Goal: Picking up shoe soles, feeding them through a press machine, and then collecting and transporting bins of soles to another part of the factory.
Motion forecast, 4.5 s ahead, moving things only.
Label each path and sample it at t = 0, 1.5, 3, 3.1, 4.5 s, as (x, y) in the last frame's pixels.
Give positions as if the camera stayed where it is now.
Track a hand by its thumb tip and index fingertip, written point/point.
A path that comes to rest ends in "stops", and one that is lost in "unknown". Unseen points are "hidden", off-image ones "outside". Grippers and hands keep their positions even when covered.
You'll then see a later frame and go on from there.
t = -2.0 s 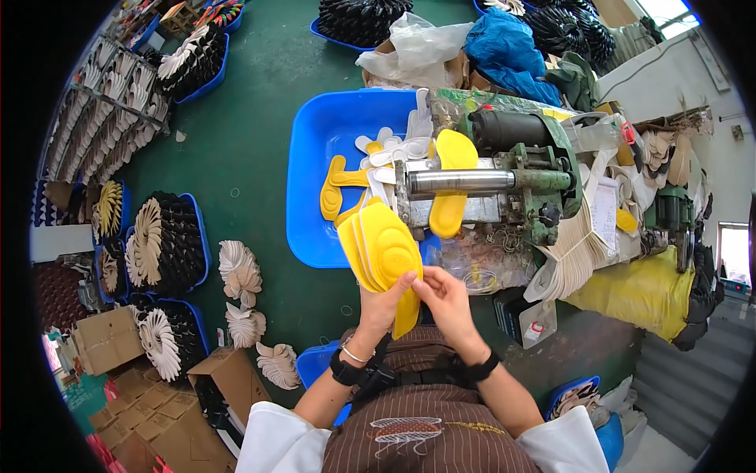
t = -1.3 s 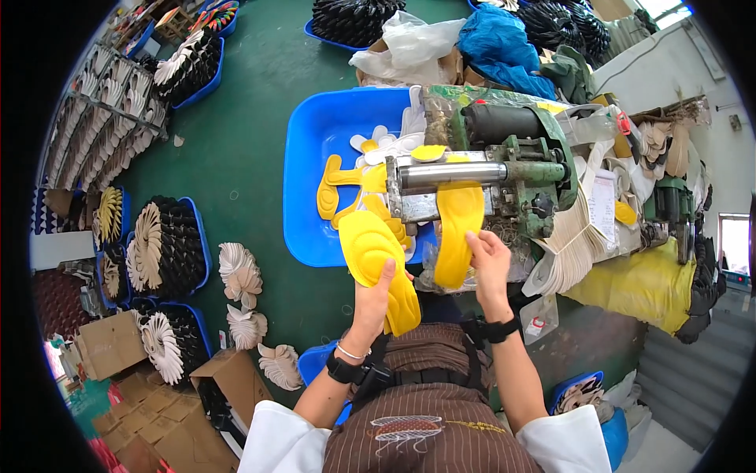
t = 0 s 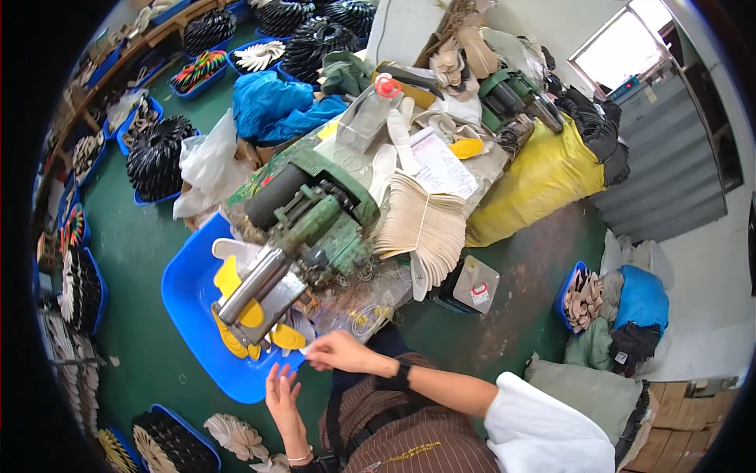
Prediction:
small stack of yellow insoles: hidden (453, 180) (429, 213) (422, 215) (328, 308)
left hand: (281, 378)/(278, 365) (433, 224)/(428, 206) (445, 222)/(421, 212) (439, 227)/(415, 217) (354, 315)/(336, 314)
right hand: (311, 356)/(313, 359) (459, 173)/(458, 170) (443, 208)/(431, 199) (440, 211)/(427, 203) (472, 199)/(468, 199)

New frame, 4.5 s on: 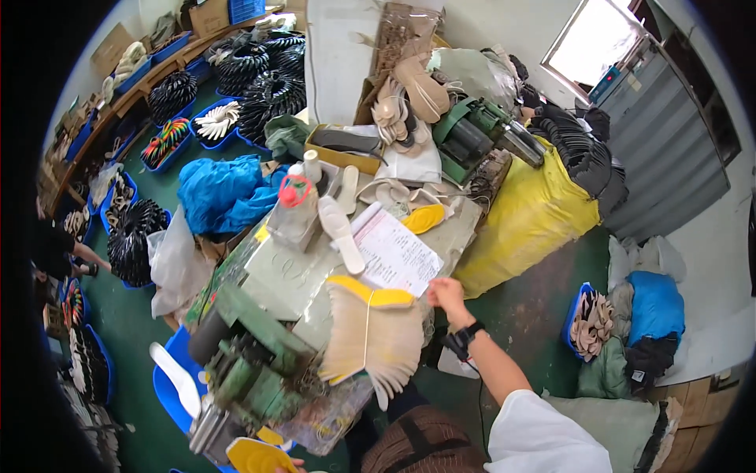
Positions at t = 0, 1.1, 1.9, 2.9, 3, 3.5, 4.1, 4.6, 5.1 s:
blue plastic bin: (183, 384) (183, 384) (183, 384) (194, 418) (196, 416) (198, 419) (202, 450) outside outside
small stack of yellow insoles: (260, 459) outside outside (217, 455) (219, 454) (220, 465) outside outside outside
yellow insole: (423, 219) (313, 437) hidden hidden hidden hidden hidden hidden hidden
left hand: (280, 467)/(271, 458) outside outside (226, 460)/(220, 461) (229, 459)/(222, 460) (232, 469)/(230, 465) outside outside (431, 464)/(426, 468)
right hand: (430, 285)/(426, 285) (339, 420)/(327, 411) (287, 455)/(285, 448) (218, 391)/(216, 375) (219, 385)/(222, 369) (264, 438)/(257, 427) (305, 442)/(302, 438) (333, 435)/(322, 432) (360, 402)/(352, 404)

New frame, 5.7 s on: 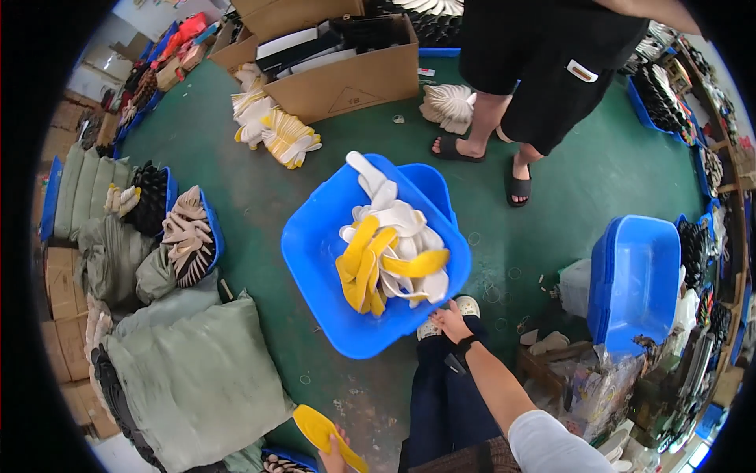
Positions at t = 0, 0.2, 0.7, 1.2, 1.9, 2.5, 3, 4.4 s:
blue plastic bin: (376, 257) (367, 193) stops
large bundle of yellow-white insoles: (602, 467) (602, 467) (602, 467) (602, 467) (602, 467) outside (585, 471) outside
small stack of yellow insoles: (327, 435) (347, 411) (576, 394) (641, 390) (664, 351) hidden hidden hidden
left hand: (333, 436)/(332, 427) (348, 423)/(356, 416) (579, 400)/(577, 395) (652, 399)/(657, 385) (659, 317)/(656, 311) outside outside unknown
right hand: (435, 313)/(436, 303) (414, 352)/(407, 348) (563, 408)/(555, 404) (608, 412)/(606, 402) (668, 352)/(660, 343) outside outside unknown

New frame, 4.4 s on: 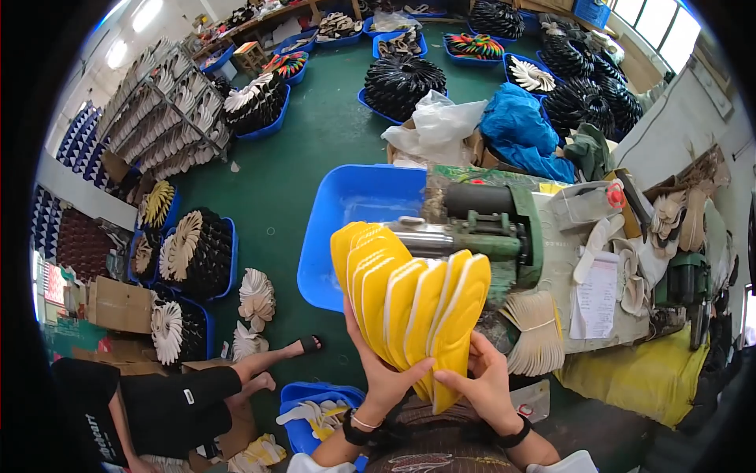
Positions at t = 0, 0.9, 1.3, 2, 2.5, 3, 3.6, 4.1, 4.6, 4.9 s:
thick stack of yellow insoles: (408, 305) (290, 280) (305, 296) (330, 297) (313, 300) (319, 306) (327, 293) (310, 293) (317, 298) (334, 306)
yellow insole: (458, 325) (427, 275) (404, 276) (369, 195) hidden hidden hidden hidden hidden hidden
yellow insole: hidden hidden hidden (344, 303) (397, 324) (406, 288) (401, 192) hidden hidden hidden
yellow insole: hidden hidden hidden hidden hidden hidden (353, 300) (414, 324) (421, 289) (413, 304)
left hand: (429, 360)/(353, 310) (264, 284)/(283, 275) (281, 301)/(302, 294) (323, 326)/(326, 295) (301, 310)/(330, 289) (297, 311)/(335, 297) (340, 325)/(338, 301) (306, 307)/(321, 289) (305, 314)/(327, 295) (325, 327)/(337, 308)
right hand: (440, 371)/(460, 321) (419, 298)/(433, 286) (404, 301)/(411, 290) (347, 332)/(368, 311) (400, 342)/(412, 326) (411, 297)/(418, 285) (339, 330)/(358, 309) (401, 334)/(411, 321) (408, 304)/(416, 293) (410, 299)/(409, 295)

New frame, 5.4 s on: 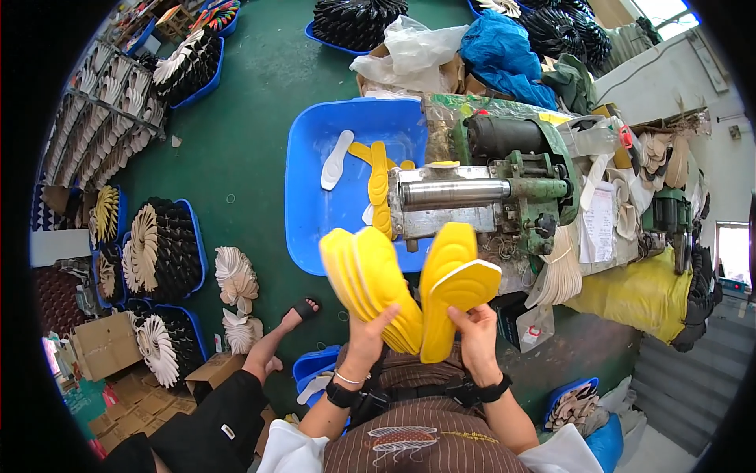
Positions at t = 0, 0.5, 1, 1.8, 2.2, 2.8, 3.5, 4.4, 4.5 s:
thick stack of yellow insoles: (370, 284) (383, 289) (390, 286) (385, 286) (398, 290) hidden hidden hidden hidden
yellow insole with white back: (594, 180) (594, 180) (594, 180) (594, 180) (594, 180) (594, 180) (578, 176) (573, 216) (573, 216)
yellow insole: (455, 302) (462, 258) (449, 193) hidden hidden hidden hidden hidden hidden
yellow insole: hidden hidden hidden (459, 280) (457, 259) hidden hidden hidden hidden
left hand: (401, 310)/(390, 286) (390, 313)/(388, 285) (396, 310)/(394, 284) (380, 299)/(397, 281) (386, 297)/(404, 287) (397, 299)/(391, 282) (557, 270)/(516, 266) (545, 280)/(529, 258) (547, 279)/(530, 258)
right hand: (448, 308)/(450, 292) (466, 247)/(456, 246) (426, 303)/(427, 300) (467, 267)/(462, 265) (466, 259)/(463, 262) (562, 279)/(564, 276) (573, 195)/(581, 193) (567, 262)/(577, 254) (567, 263)/(576, 255)

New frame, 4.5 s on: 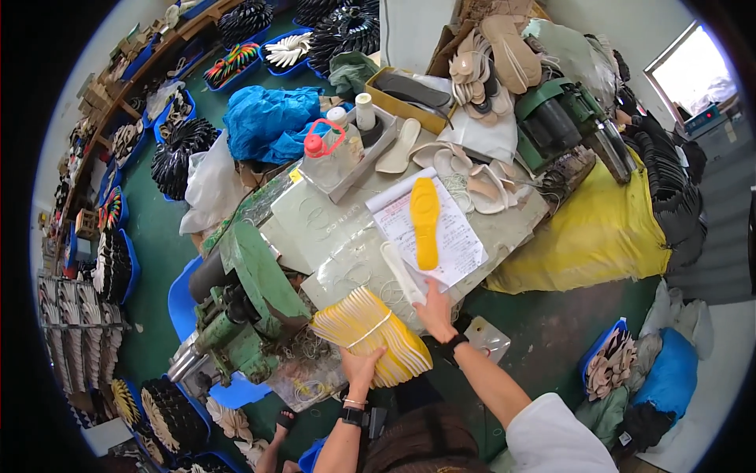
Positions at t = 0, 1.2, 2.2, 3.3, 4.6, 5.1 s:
large bundle of yellow-white insoles: (371, 333) (290, 449) (182, 464) (181, 458) (195, 452) (193, 451)
yellow insole with white back: (403, 274) (360, 259) hidden hidden hidden hidden
yellow insole: hidden hidden hidden hidden (204, 395) (183, 357)
left hand: (382, 349)/(353, 335) (292, 449)/(279, 425) (231, 472)/(219, 464) outside/(202, 454) (207, 472)/(208, 449) (219, 471)/(215, 445)
right hand: (416, 306)/(426, 289) (363, 302)/(369, 272) (198, 457)/(196, 437) (312, 424)/(309, 415) (216, 402)/(214, 389) (227, 418)/(227, 422)

